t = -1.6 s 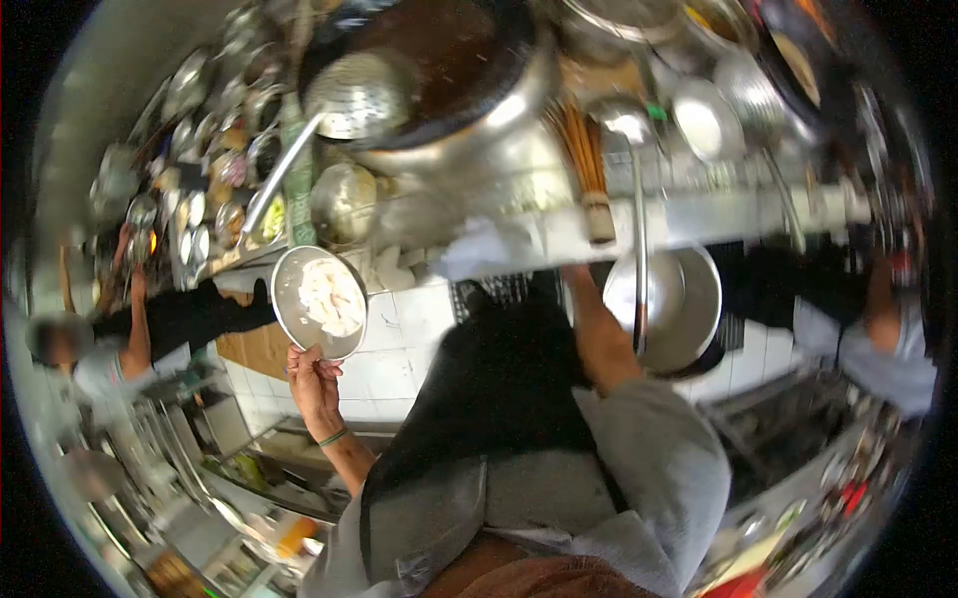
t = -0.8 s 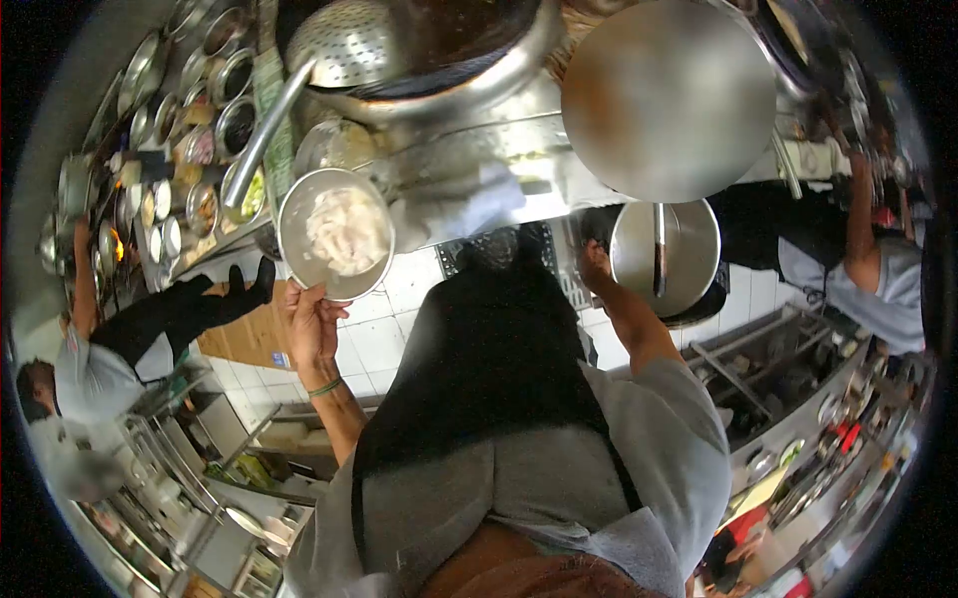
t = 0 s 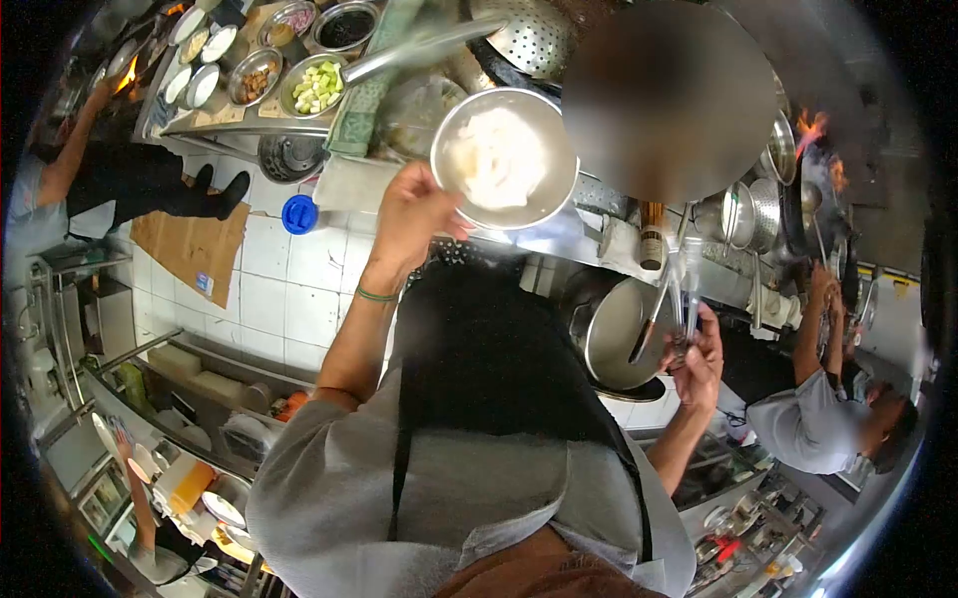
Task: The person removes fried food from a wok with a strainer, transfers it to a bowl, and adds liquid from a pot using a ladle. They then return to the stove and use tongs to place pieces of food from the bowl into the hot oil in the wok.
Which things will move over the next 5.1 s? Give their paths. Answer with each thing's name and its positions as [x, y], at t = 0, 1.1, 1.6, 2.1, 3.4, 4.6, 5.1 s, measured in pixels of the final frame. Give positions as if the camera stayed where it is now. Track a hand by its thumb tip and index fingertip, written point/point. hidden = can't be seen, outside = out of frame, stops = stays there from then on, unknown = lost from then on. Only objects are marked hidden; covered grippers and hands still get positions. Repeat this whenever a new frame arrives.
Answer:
steel mixing bowl: [504, 158] [439, 142] [488, 130] [507, 141] [498, 130] [514, 139] [512, 138]
metal tongs: [683, 292] [578, 140] [583, 168] [568, 155] [519, 150] [568, 158] [607, 167]
left hand: [457, 188]/[448, 187] [407, 181]/[394, 184] [458, 174]/[460, 153] [473, 178]/[477, 161] [459, 168]/[465, 150] [474, 170]/[479, 152] [466, 166]/[469, 150]
right hand: [693, 342]/[693, 304] [624, 192]/[638, 165] [623, 194]/[629, 165] [583, 170]/[593, 154] [554, 174]/[561, 155] [601, 179]/[610, 158] [653, 188]/[660, 157]

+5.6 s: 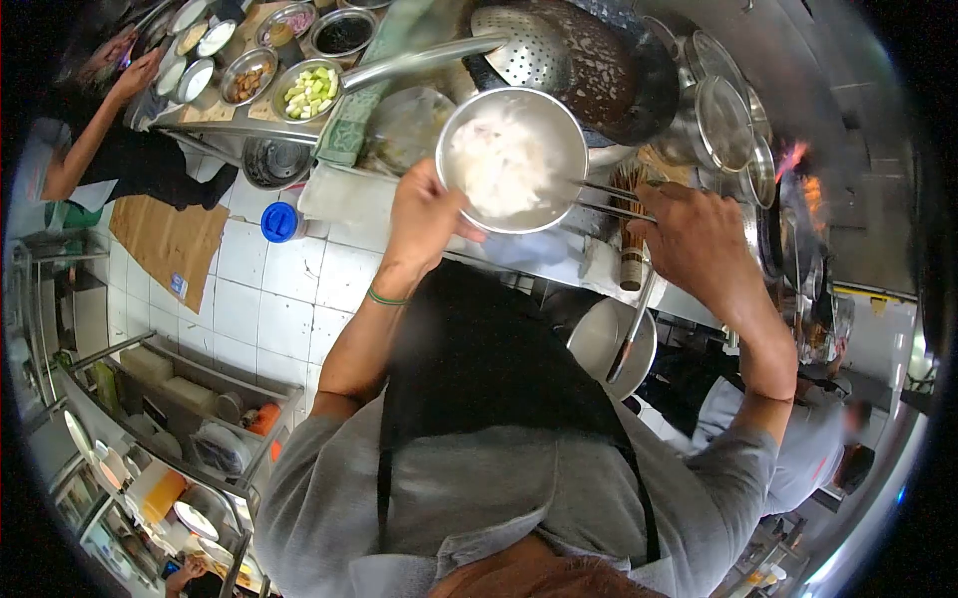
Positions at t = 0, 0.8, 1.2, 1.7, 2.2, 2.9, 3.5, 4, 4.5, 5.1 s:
steel mixing bowl: [512, 160] [522, 159] [520, 160] [512, 138] [518, 148] [473, 153] [451, 156] [505, 157] [475, 153] [507, 136]
metal tongs: [602, 199] [602, 156] [636, 151] [662, 120] [629, 155] [684, 44] [648, 84] [569, 141] [664, 69] [576, 172]
left hand: [465, 191]/[470, 177] [473, 186]/[477, 175] [467, 188]/[472, 175] [467, 171]/[468, 159] [463, 192]/[466, 171] [439, 199]/[439, 182] [418, 209]/[406, 215] [451, 207]/[436, 211] [447, 192]/[439, 190] [462, 182]/[451, 184]
right hand: [641, 227]/[651, 200] [649, 204]/[654, 169] [677, 188]/[684, 162] [701, 171]/[710, 146] [667, 184]/[672, 158] [712, 70]/[721, 65] [702, 113]/[704, 85] [637, 168]/[642, 138] [695, 92]/[705, 80] [642, 202]/[637, 165]

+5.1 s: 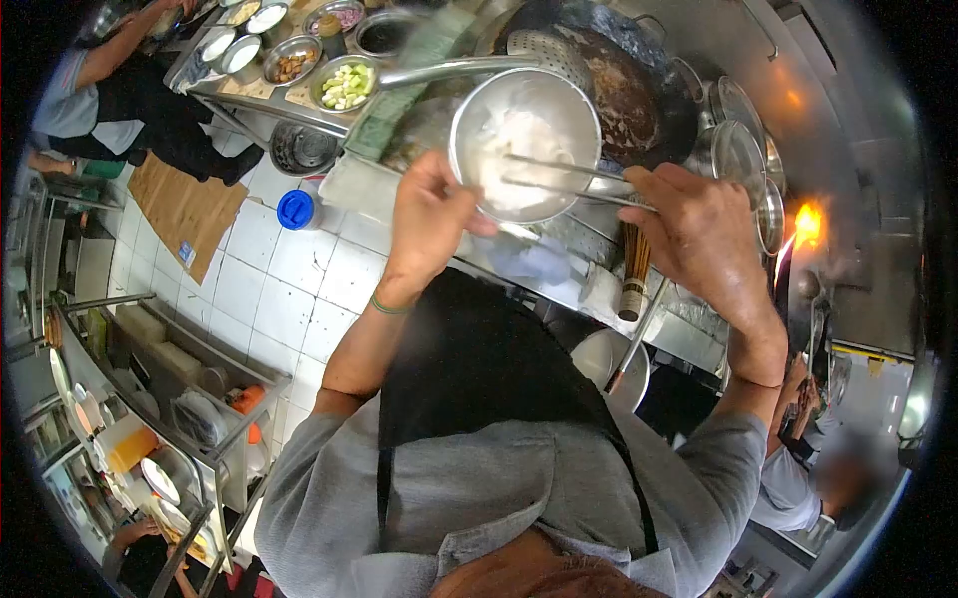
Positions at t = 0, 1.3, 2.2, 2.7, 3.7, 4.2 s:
steel mixing bowl: [525, 145] [556, 139] [548, 142] [537, 132] [495, 121] [442, 134]
metal tongs: [584, 181] [669, 177] [681, 163] [760, 136] [630, 138] [677, 142]
battered food strip: hidden hidden [574, 107] [683, 84] hidden hidden
battered food strip: hidden hidden hidden hidden [517, 92] [633, 115]
left hand: [478, 181]/[467, 182] [509, 164]/[499, 162] [500, 170]/[494, 166] [491, 159]/[488, 153] [450, 158]/[441, 156] [401, 168]/[393, 170]
right hand: [642, 215]/[641, 180] [714, 223]/[722, 196] [717, 213]/[726, 192] [777, 184]/[792, 178] [677, 178]/[681, 151] [694, 162]/[709, 159]

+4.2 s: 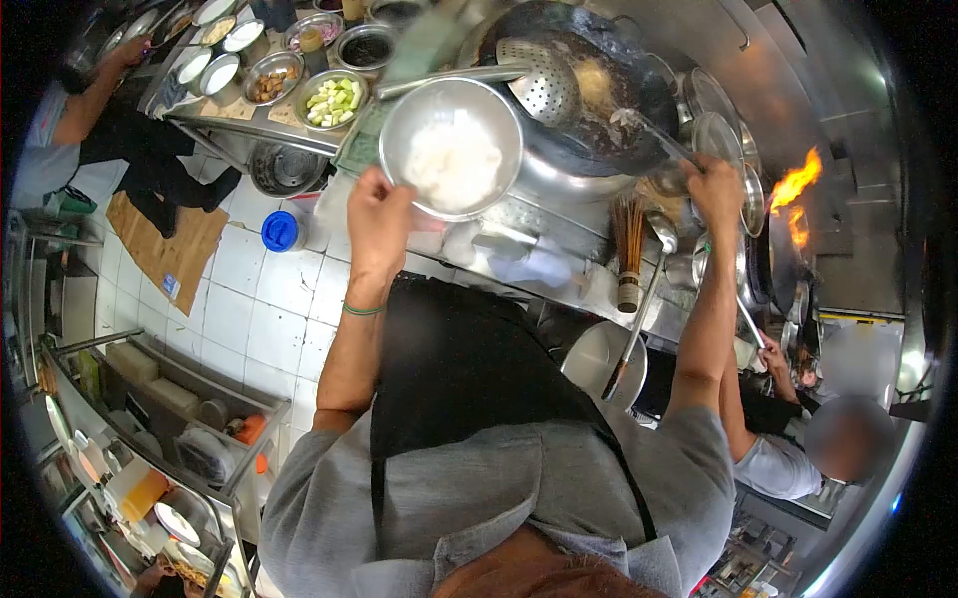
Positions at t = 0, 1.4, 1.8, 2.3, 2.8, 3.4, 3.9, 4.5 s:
steel mixing bowl: [451, 149] [392, 154] [435, 143] [424, 157] [394, 147] [459, 140] [488, 182] [590, 210]
metal tongs: [666, 142] [681, 81] [524, 160] [667, 87] [649, 69] [583, 142] [672, 134] [654, 226]
battered food strip: hidden hidden [439, 122] [586, 58] hidden hidden hidden hidden
left hand: [412, 185]/[403, 187] [357, 197]/[349, 201] [390, 190]/[378, 192] [390, 189]/[382, 190] [359, 190]/[350, 191] [415, 182]/[406, 186] [451, 220]/[443, 223] [556, 257]/[547, 263]
right hand: [684, 160]/[697, 156] [691, 101]/[716, 102] [577, 191]/[585, 164] [697, 120]/[716, 116] [666, 91]/[680, 84] [631, 173]/[639, 145] [690, 150]/[703, 144] [688, 242]/[689, 223]

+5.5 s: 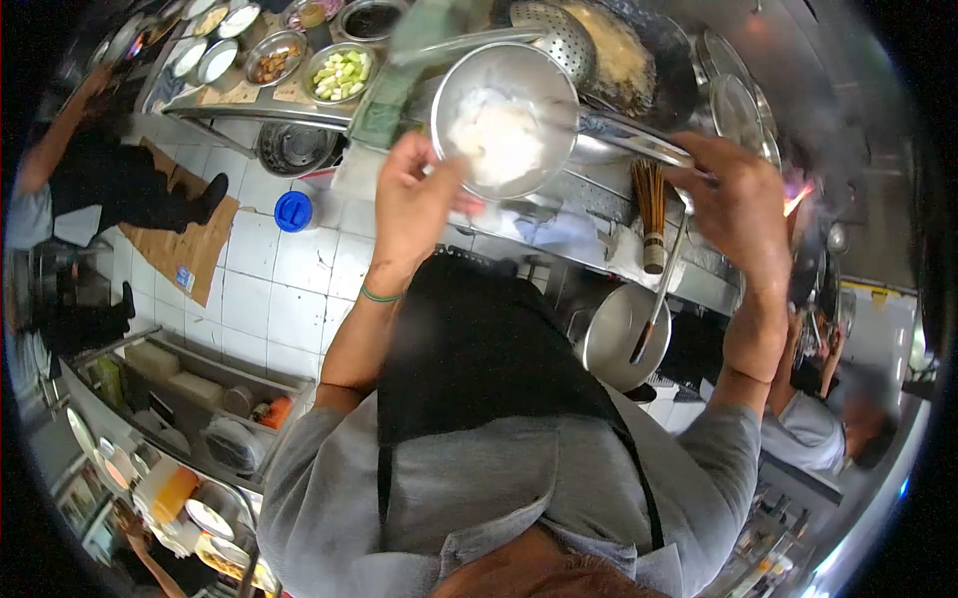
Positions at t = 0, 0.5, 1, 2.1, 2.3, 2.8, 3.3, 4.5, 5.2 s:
steel mixing bowl: [504, 121] [489, 123] [517, 122] [536, 124] [508, 127] [533, 119] [521, 112] [515, 115] [493, 120]
metal tongs: [632, 139] [708, 95] [720, 108] [720, 117] [693, 107] [571, 136] [606, 149] [684, 114] [716, 87]
left hand: [461, 162]/[445, 162] [451, 156]/[439, 155] [475, 161]/[466, 163] [503, 161]/[496, 162] [472, 165]/[469, 163] [487, 150]/[481, 150] [475, 146]/[466, 149] [476, 155]/[469, 156] [462, 159]/[454, 163]
right hand: [675, 172]/[684, 144] [748, 141]/[759, 126] [742, 135]/[748, 116] [747, 154]/[751, 137] [716, 126]/[725, 119] [610, 160]/[617, 138] [649, 182]/[657, 159] [717, 146]/[720, 121] [749, 126]/[757, 113]

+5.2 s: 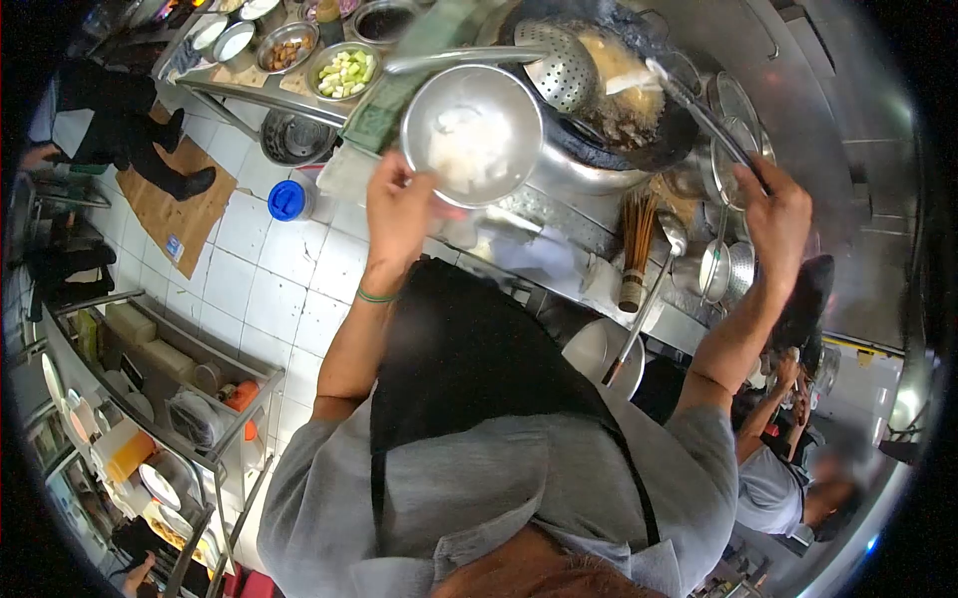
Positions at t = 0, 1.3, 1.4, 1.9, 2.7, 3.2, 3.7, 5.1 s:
steel mixing bowl: [472, 136] [458, 136] [459, 140] [423, 141] [497, 129] [494, 128] [503, 127] [603, 132]
metal tongs: [709, 124] [689, 72] [674, 46] [671, 8] [713, 138] [690, 146] [656, 154] [664, 195]
battered food strip: hidden [605, 73] [618, 51] hidden hidden hidden hidden hidden
left hand: [435, 172]/[427, 174] [421, 178]/[416, 178] [419, 184]/[413, 184] [389, 192]/[379, 197] [457, 163]/[450, 164] [449, 169]/[440, 168] [463, 170]/[451, 170] [558, 177]/[545, 182]
right hand: [739, 167]/[751, 155] [713, 102]/[723, 92] [701, 69]/[717, 64] [689, 33]/[714, 32] [739, 183]/[748, 170] [708, 176]/[716, 157] [692, 192]/[700, 169] [689, 239]/[700, 218]

